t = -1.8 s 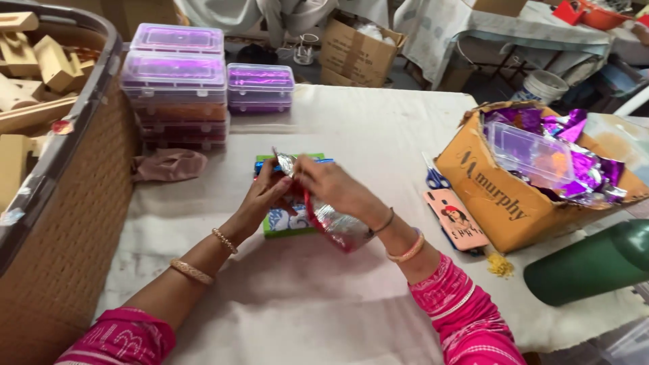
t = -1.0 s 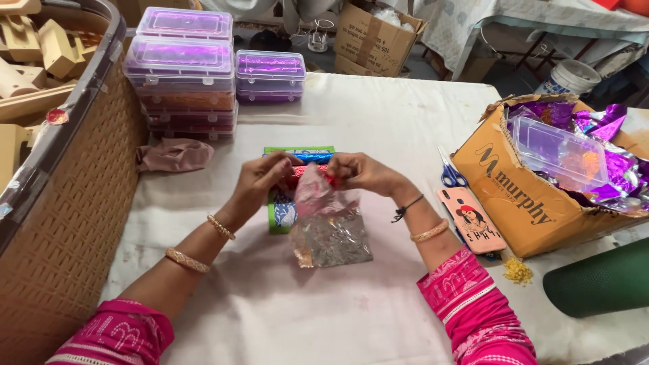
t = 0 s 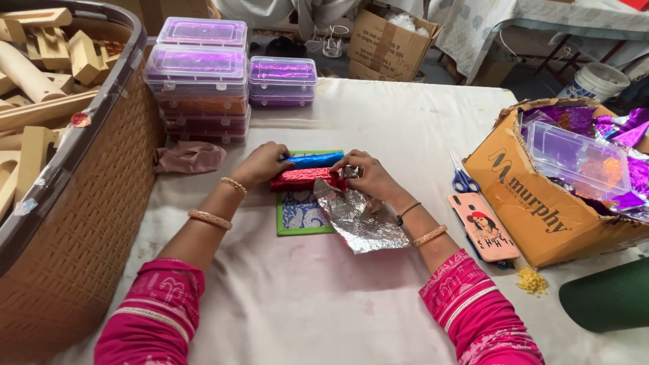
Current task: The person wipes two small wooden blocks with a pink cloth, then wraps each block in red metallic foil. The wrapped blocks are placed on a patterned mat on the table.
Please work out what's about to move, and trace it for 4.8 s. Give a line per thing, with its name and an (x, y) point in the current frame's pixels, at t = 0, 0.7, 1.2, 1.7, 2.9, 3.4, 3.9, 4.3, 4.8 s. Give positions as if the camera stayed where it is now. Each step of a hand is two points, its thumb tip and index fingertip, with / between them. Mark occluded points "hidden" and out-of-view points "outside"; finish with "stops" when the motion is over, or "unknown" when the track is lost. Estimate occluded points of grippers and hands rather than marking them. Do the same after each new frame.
red and silver foil sheet: (357, 215) (361, 218) (371, 216) (341, 233) (337, 231) (362, 245) (510, 205) (549, 189) (539, 191)
blue and silver foil sheet: (312, 160) (268, 160) (224, 187) (241, 173) (221, 140) (328, 147) (454, 154) (616, 105) (580, 137)
clear plastic box: (576, 161) (576, 161) (576, 161) (576, 161) (576, 161) (576, 161) (576, 161) (564, 127) (556, 105)
left hand: (291, 164)/(286, 159) (272, 178)/(264, 150) (299, 197)/(296, 167) (244, 186)/(233, 169) (199, 106)/(200, 104) (249, 125)/(269, 104) (381, 128)/(405, 111) (522, 108)/(541, 87) (520, 140)/(522, 144)
right hand: (348, 182)/(333, 171) (345, 182)/(333, 168) (364, 164)/(357, 166) (342, 185)/(328, 186) (344, 175)/(332, 180) (377, 146)/(368, 160) (502, 128)/(507, 122) (561, 145)/(566, 139) (582, 159)/(572, 158)

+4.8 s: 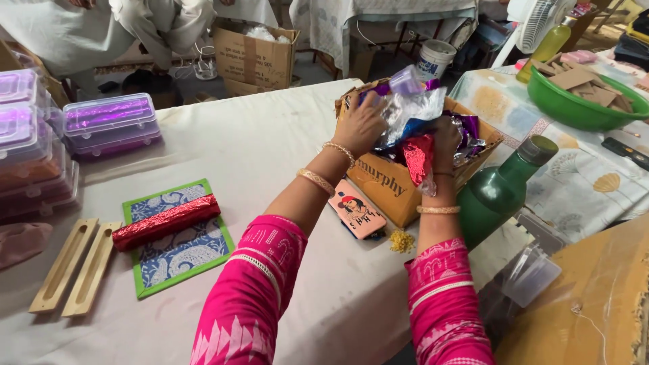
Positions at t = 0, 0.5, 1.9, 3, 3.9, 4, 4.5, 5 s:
red and silver foil sheet: (418, 159) (411, 161) (362, 261) outside (203, 289) (194, 285) (209, 252) (216, 273)
blue and silver foil sheet: (411, 114) (396, 134) hidden hidden hidden hidden hidden hidden
grooved wooden block: (64, 265) (64, 265) (64, 265) (64, 265) (64, 265) (64, 265) (68, 252) (48, 241)
grooved wooden block: (93, 268) (93, 268) (93, 268) (93, 268) (93, 268) (93, 268) (98, 273) (61, 264)
clear plastic box: (406, 83) (406, 96) (330, 160) stops
left hand: (373, 126)/(376, 129) (386, 149)/(386, 131) (160, 221)/(165, 206) (212, 295)/(227, 277) (172, 244)/(166, 236) (163, 239)/(154, 231) (118, 280)/(72, 250) (74, 266)/(53, 253)
right hand: (439, 124)/(432, 124) (439, 112)/(436, 114) (301, 157)/(295, 150) (183, 219)/(178, 202) (168, 245)/(153, 217) (175, 236)/(162, 221) (209, 208)/(200, 203) (211, 230)/(200, 224)

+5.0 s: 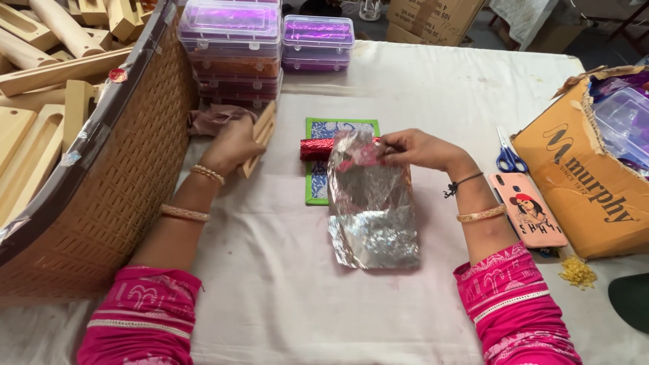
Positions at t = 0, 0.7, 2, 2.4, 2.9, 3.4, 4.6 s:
red and silver foil sheet: (371, 201) (371, 224) (368, 224) (367, 224) (367, 223) (366, 224) (346, 201)
grooved wooden block: (261, 124) (366, 182) (372, 173) (369, 171) (366, 175) (363, 178) (346, 165)
grooved wooden block: (260, 145) (363, 202) (368, 192) (364, 186) (360, 186) (359, 190) (343, 175)
red foil-wrapped block: (320, 149) (320, 149) (320, 149) (320, 149) (320, 149) (348, 146) (343, 145)
left hand: (265, 151)/(253, 135) (357, 211)/(359, 180) (345, 203)/(340, 192) (345, 195)/(338, 169) (338, 194)/(334, 160) (327, 160)/(316, 159) (320, 146)/(319, 140)
right hand: (383, 162)/(372, 154) (380, 160)/(379, 155) (375, 183)/(368, 168) (378, 194)/(372, 169) (382, 197)/(378, 172) (386, 195)/(380, 174) (367, 180)/(371, 162)

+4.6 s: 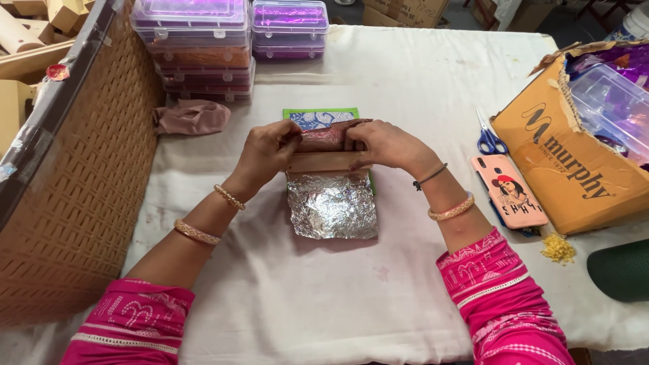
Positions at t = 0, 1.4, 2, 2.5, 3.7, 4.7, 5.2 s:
left hand: (300, 137)/(299, 131) (294, 167)/(294, 160) (296, 168)/(301, 154) (296, 165)/(297, 152) (296, 166)/(290, 161) (295, 164)/(302, 161) (304, 167)/(296, 160)
right hand: (352, 170)/(354, 151) (351, 166)/(364, 151) (360, 167)/(361, 155) (365, 164)/(369, 147) (375, 163)/(370, 157) (358, 161)/(359, 144) (359, 162)/(359, 144)

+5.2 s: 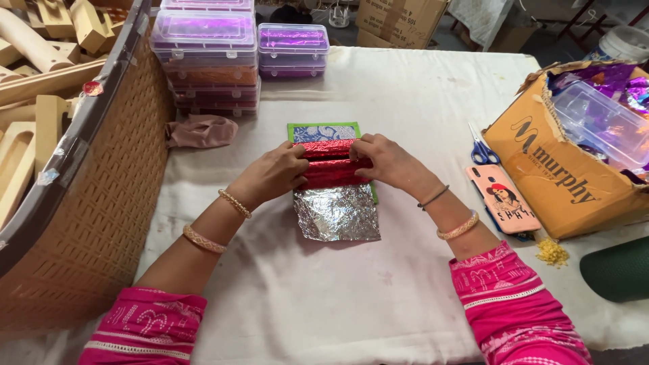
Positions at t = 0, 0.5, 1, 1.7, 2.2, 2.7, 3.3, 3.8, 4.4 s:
left hand: (306, 181)/(299, 174) (301, 180)/(303, 168) (297, 183)/(305, 166) (293, 186)/(305, 167) (293, 185)/(304, 167) (294, 186)/(304, 169) (292, 185)/(301, 171) stops

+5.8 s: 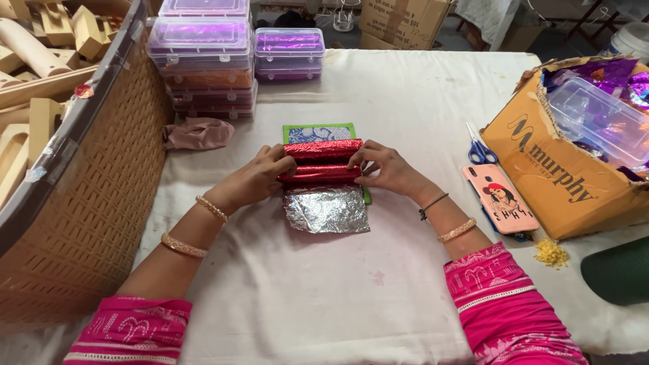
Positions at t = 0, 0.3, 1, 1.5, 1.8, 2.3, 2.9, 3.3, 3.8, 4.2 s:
left hand: (281, 186)/(291, 174) (284, 186)/(290, 174) (305, 193)/(304, 191) (313, 211)/(317, 188) (312, 213)/(314, 189) (304, 198)/(313, 188) (309, 190)/(311, 186) (310, 204)/(313, 195) (310, 204)/(315, 186) (308, 204)/(317, 185)

